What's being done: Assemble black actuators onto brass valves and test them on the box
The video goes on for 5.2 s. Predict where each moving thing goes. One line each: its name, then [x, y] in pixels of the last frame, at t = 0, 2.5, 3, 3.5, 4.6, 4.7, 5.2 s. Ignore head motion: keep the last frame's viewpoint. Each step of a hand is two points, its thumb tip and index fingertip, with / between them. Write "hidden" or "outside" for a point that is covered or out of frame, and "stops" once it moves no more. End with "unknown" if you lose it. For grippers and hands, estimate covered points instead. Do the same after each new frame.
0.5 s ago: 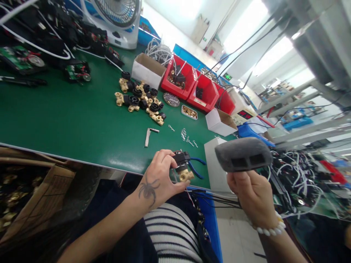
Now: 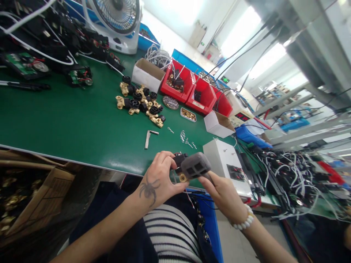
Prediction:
black actuator with brass valve and white cable: [180, 167] [171, 146] [186, 152] [227, 171] [222, 177] [216, 175] [226, 183]
black rubber mallet: [196, 167] [188, 123] stops
left hand: [183, 180]/[176, 170] [176, 168]/[164, 142] [190, 171]/[177, 145] [219, 190]/[233, 168] [224, 173]/[212, 157] [228, 181]/[212, 164] [240, 198]/[222, 170]

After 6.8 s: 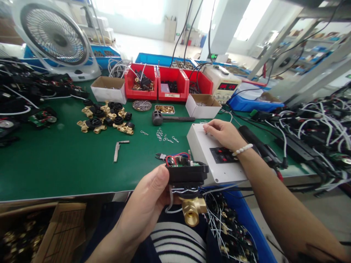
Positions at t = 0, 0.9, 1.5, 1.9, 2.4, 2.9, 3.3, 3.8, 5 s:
black actuator with brass valve and white cable: [187, 183] [183, 174] [177, 175] [166, 178] [147, 189] [153, 184] [156, 183] [178, 175] [177, 170]
left hand: [164, 163]/[187, 164] [164, 160]/[177, 154] [163, 166]/[179, 162] [167, 166]/[181, 168] [162, 170]/[173, 174] [163, 171]/[177, 171] [162, 171]/[181, 170] [159, 158]/[172, 154] [163, 160]/[177, 160]

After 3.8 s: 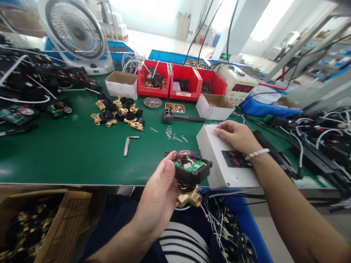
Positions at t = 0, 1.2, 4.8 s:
left hand: [173, 157]/[185, 154] [179, 159]/[190, 161] unknown

